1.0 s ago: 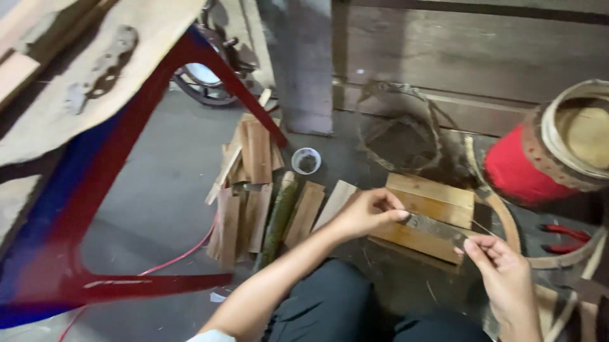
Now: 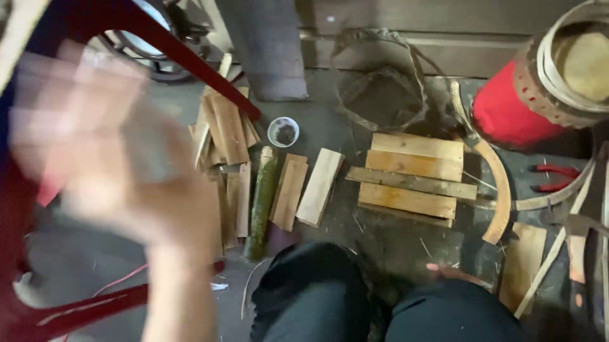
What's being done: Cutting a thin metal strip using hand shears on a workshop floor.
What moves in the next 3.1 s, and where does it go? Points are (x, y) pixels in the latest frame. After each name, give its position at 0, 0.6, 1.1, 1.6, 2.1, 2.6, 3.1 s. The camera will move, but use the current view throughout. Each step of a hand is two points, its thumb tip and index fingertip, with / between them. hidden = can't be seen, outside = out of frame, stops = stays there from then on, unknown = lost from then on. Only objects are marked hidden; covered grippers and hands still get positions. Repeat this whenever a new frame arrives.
black-handled hand shears: hidden (381, 277) (381, 277) (375, 282) (444, 294) (518, 290) (502, 266)
left hand: (135, 112)/(138, 120) (325, 280)/(343, 286) (346, 281)/(357, 276) (332, 265)/(336, 265) (308, 223)/(318, 224) (317, 232)/(323, 233) (299, 260)/(298, 258)
right hand: (439, 265)/(427, 267) (486, 326)/(453, 303) (415, 324)/(420, 302) (393, 306)/(400, 288) (431, 314)/(442, 307) (493, 303)/(524, 319) (491, 289)/(505, 279)

